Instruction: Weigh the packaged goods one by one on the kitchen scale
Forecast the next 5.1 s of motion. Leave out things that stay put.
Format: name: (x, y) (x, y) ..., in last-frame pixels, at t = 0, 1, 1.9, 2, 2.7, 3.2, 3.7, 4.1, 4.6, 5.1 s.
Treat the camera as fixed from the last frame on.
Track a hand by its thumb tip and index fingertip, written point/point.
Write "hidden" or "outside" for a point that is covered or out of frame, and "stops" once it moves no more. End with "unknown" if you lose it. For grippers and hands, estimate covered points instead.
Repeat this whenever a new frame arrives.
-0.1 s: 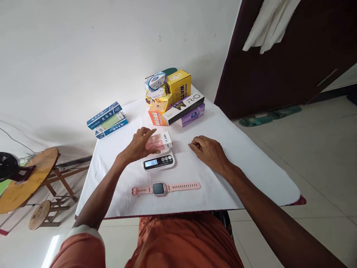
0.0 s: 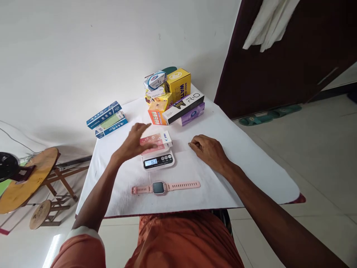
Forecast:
pink and white box: (157, 142) (114, 134) stops
black and white R&O box: (184, 106) (184, 106) (184, 106) (185, 104) (158, 136) (151, 142) (151, 142) (111, 127) stops
left hand: (155, 145)/(152, 124) (114, 138)/(112, 130) (178, 109)/(169, 107) (187, 114)/(176, 109) (153, 141)/(150, 135) (137, 135)/(132, 121) (145, 149)/(144, 140) (111, 134)/(109, 127) (138, 123)/(132, 112) (164, 111)/(152, 102)

